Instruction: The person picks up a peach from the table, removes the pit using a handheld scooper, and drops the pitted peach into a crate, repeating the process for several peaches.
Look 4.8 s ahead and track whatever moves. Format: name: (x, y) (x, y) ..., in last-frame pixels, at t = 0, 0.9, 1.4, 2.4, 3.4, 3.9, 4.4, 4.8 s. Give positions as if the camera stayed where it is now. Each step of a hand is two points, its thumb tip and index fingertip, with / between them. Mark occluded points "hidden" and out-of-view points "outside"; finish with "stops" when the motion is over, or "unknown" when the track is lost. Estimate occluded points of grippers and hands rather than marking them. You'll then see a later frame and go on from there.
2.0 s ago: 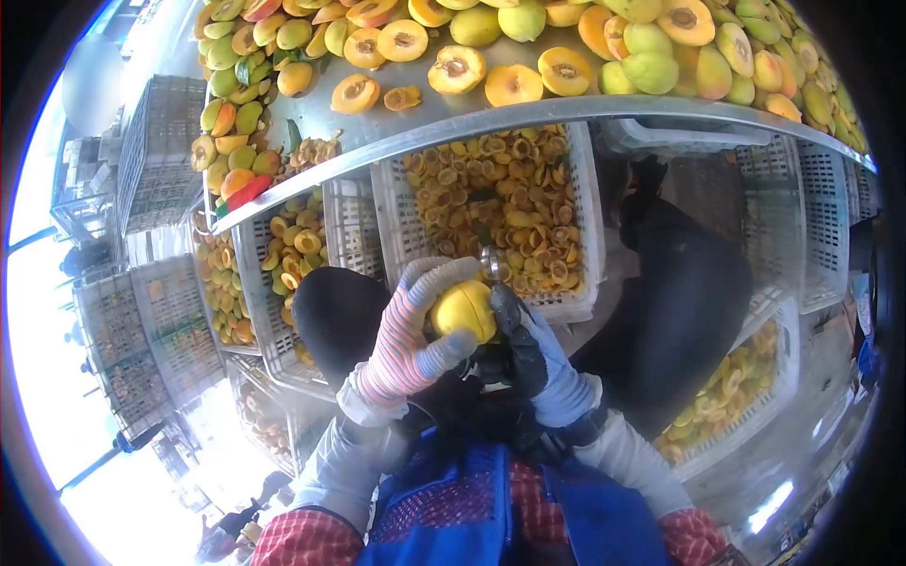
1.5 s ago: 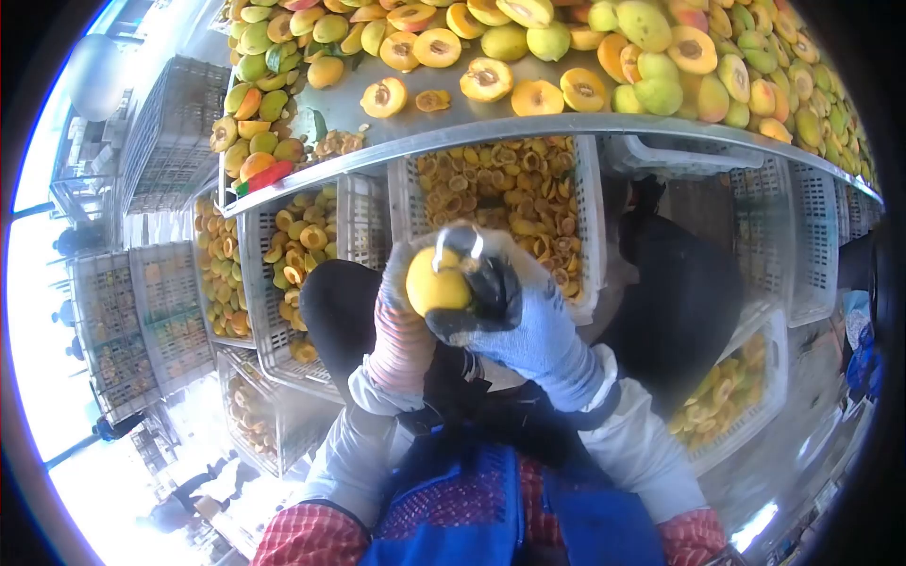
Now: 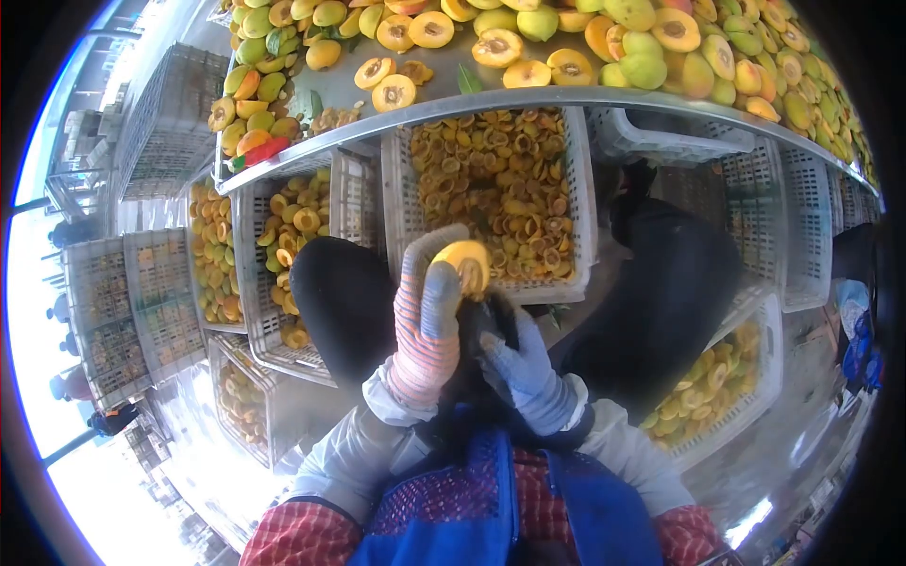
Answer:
metal pit scooper: (478, 300) (475, 313) (479, 317) (492, 331) (494, 265) (506, 240) (486, 288) (487, 300)
yellow peach half: (462, 269) (470, 292) (478, 290) (449, 305) hidden hidden hidden hidden
yellow peach half: (394, 93) (394, 93) (394, 93) (394, 93) (394, 93) (454, 189) (484, 266) (490, 282)
left hand: (452, 270)/(459, 239) (437, 265)/(469, 260) (480, 260)/(497, 268) (429, 264)/(469, 275) (341, 121)/(326, 108) (464, 172)/(448, 156) (475, 231)/(495, 242) (472, 249)/(498, 258)
right hand: (475, 333)/(473, 292) (471, 348)/(478, 304) (494, 339)/(467, 335) (510, 316)/(491, 367) (504, 269)/(480, 303) (517, 266)/(498, 258) (486, 325)/(482, 294) (485, 348)/(491, 302)

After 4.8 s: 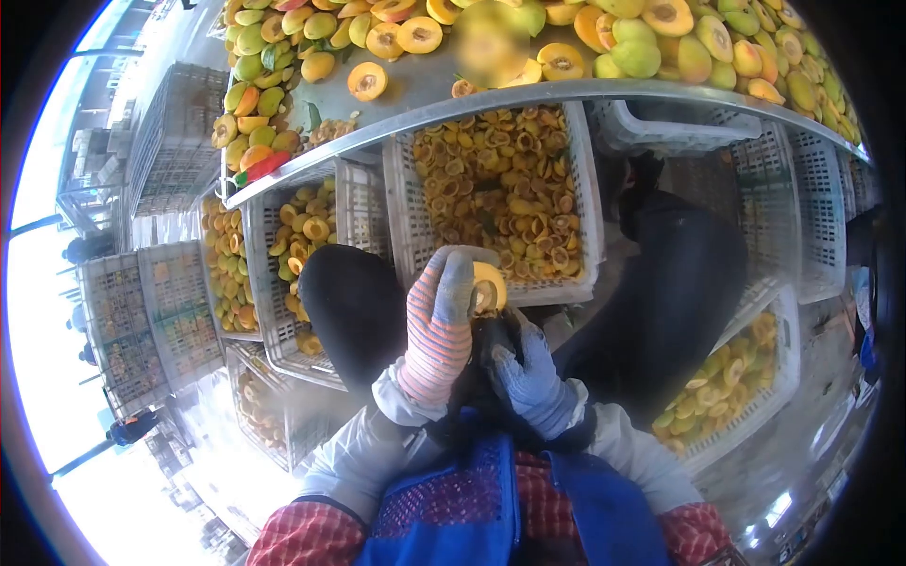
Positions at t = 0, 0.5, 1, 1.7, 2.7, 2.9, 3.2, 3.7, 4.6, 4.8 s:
metal pit scooper: (484, 306) (485, 314) (481, 303) (474, 314) (478, 317) (479, 327) (474, 343) (503, 334) (509, 258) (513, 254)
yellow peach half: (483, 289) (483, 300) (473, 288) (468, 285) (477, 291) (478, 299) (476, 306) (459, 314) hidden hidden
yellow peach half: (367, 81) (367, 81) (367, 81) (367, 81) (367, 81) (367, 81) (367, 81) (367, 81) (386, 76) (449, 192)
left hand: (460, 256)/(490, 263) (475, 268)/(497, 279) (457, 295)/(476, 260) (462, 273)/(479, 259) (471, 266)/(487, 266) (470, 278)/(488, 277) (474, 288)/(490, 285) (432, 281)/(469, 286) (397, 73)/(381, 57) (442, 160)/(432, 135)
right hand: (483, 353)/(488, 307) (483, 357)/(479, 321) (489, 350)/(479, 313) (478, 345)/(473, 304) (487, 339)/(466, 328) (494, 327)/(472, 373) (491, 329)/(476, 375) (519, 314)/(513, 368) (519, 268)/(492, 294) (523, 274)/(499, 274)

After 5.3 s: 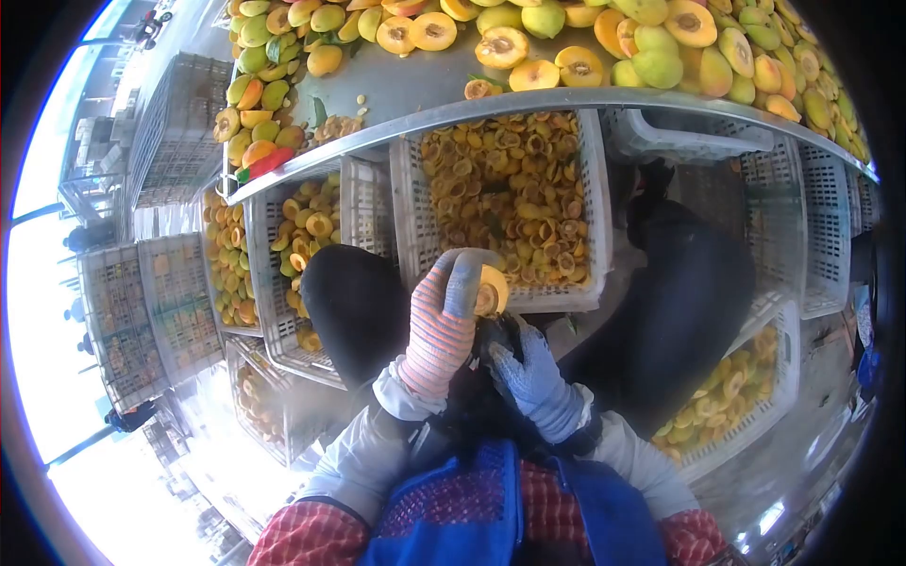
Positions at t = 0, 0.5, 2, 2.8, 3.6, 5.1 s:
metal pit scooper: (490, 313) (493, 336) (506, 261) (489, 319) (487, 328) (494, 283)
yellow peach half: (486, 291) (501, 315) hidden hidden hidden hidden
ragged yellow peach half: (501, 47) (501, 47) (467, 243) (490, 293) (494, 301) hidden
yellow peach half: (433, 31) (433, 31) (433, 31) (433, 31) (433, 31) (494, 259)
left hand: (471, 259)/(492, 263) (495, 280)/(512, 291) (471, 220)/(471, 215) (469, 265)/(491, 265) (474, 271)/(502, 286) (482, 229)/(495, 233)
right hand: (483, 349)/(485, 320) (505, 355)/(477, 384) (514, 310)/(497, 286) (484, 351)/(480, 328) (500, 324)/(495, 376) (495, 320)/(488, 295)

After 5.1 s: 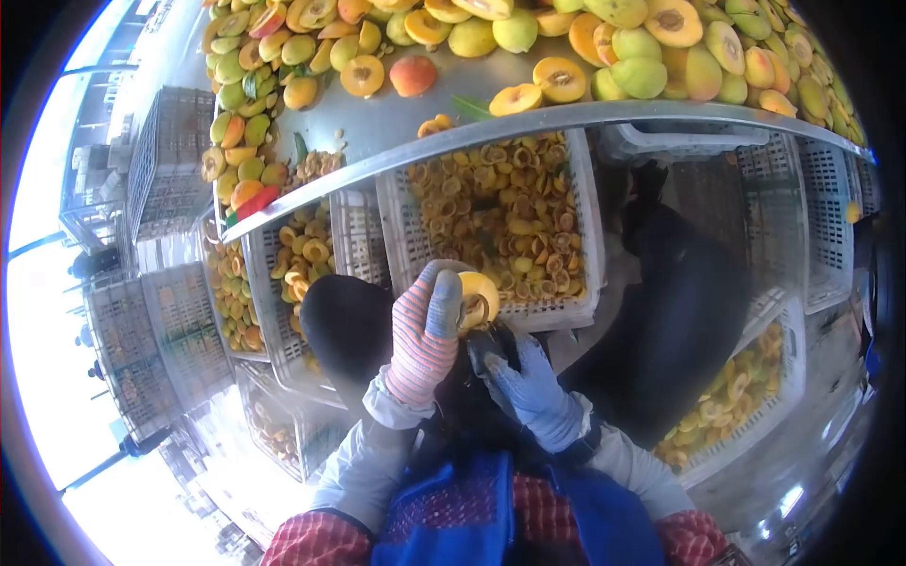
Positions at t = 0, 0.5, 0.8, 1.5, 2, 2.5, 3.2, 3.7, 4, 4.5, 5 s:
metal pit scooper: (477, 320) (479, 342) (483, 353) (480, 351) (480, 357) (464, 364) (467, 366) (466, 334) (496, 309) (542, 285) (551, 263)
yellow peach half: (473, 300) (478, 323) (484, 337) (491, 327) (486, 327) (459, 341) (449, 340) (402, 325) (371, 344) hidden hidden
left hand: (458, 274)/(474, 272) (452, 303)/(478, 297) (482, 305)/(497, 313) (478, 306)/(494, 315) (469, 312)/(494, 314) (444, 298)/(482, 323) (431, 287)/(451, 311) (378, 283)/(396, 298) (346, 309)/(361, 340) (308, 260)/(299, 250) outside
right hand: (478, 357)/(473, 330) (475, 376)/(480, 342) (484, 379)/(474, 355) (494, 369)/(475, 400) (494, 351)/(485, 393) (478, 355)/(472, 403) (478, 360)/(471, 408) (482, 346)/(465, 384) (498, 337)/(475, 347) (538, 296)/(515, 315) (544, 283)/(532, 289)

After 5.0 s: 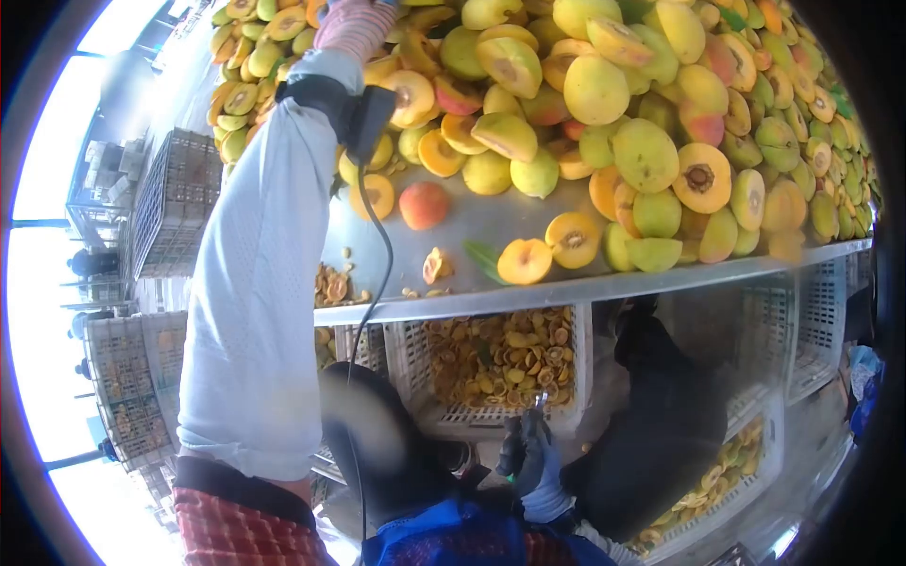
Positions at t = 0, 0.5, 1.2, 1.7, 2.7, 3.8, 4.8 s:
metal pit scooper: (539, 403) (534, 403) (504, 442) (489, 458) (477, 491) (495, 427) (459, 482)
yellow peach half: hidden hidden (443, 436) (444, 486) (468, 481) hidden hidden
yellow peach half: hidden hidden (349, 284) (349, 284) (349, 284) (349, 284) (453, 462)
left hand: outside (398, 68)/(382, 33) (420, 385)/(462, 387) (429, 482)/(444, 448) (466, 476)/(478, 462) (328, 247)/(304, 238) (432, 481)/(451, 452)
right hand: (531, 422)/(520, 425) (524, 425)/(517, 426) (497, 471)/(488, 459) (471, 495)/(472, 472) (479, 505)/(467, 492) (498, 447)/(472, 459) (459, 507)/(457, 485)

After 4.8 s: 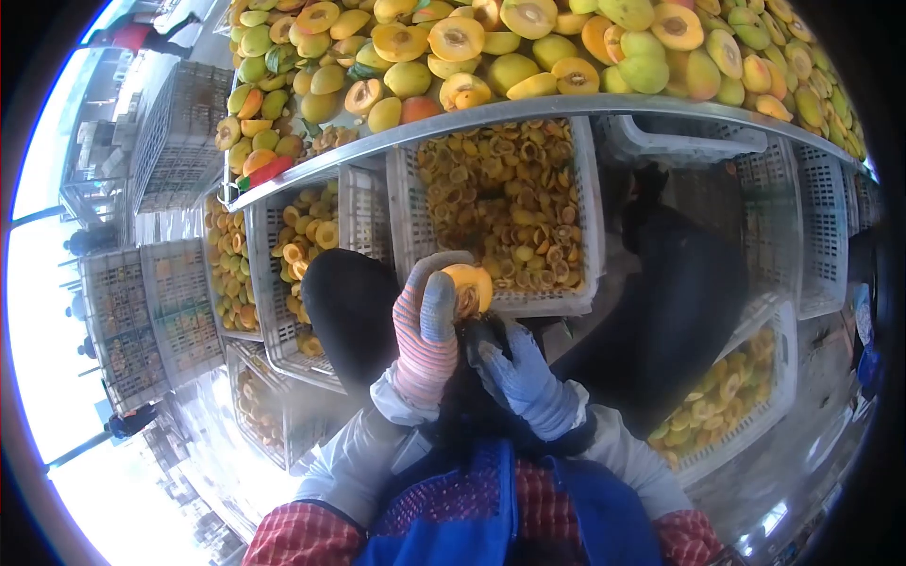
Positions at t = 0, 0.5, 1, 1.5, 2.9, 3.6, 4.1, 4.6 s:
metal pit scooper: (473, 316) (478, 319) (479, 331) (477, 275) (475, 307) (475, 311) (473, 322) (495, 318)
yellow peach half: (466, 291) (486, 300) (486, 296) hidden hidden hidden hidden hidden
yellow-green peach half: (384, 115) (384, 115) (384, 115) (384, 115) (474, 285) (470, 286) (472, 299) (443, 297)
left hand: (445, 274)/(465, 261) (470, 271)/(486, 272) (456, 255)/(492, 284) (342, 140)/(315, 129) (448, 261)/(473, 253) (451, 272)/(468, 259) (466, 273)/(487, 278) (403, 267)/(445, 270)
right hand: (474, 348)/(471, 322) (486, 366)/(477, 338) (496, 319)/(489, 373) (495, 284)/(477, 317) (476, 342)/(465, 314) (472, 341)/(467, 314) (486, 341)/(460, 331) (509, 311)/(491, 359)

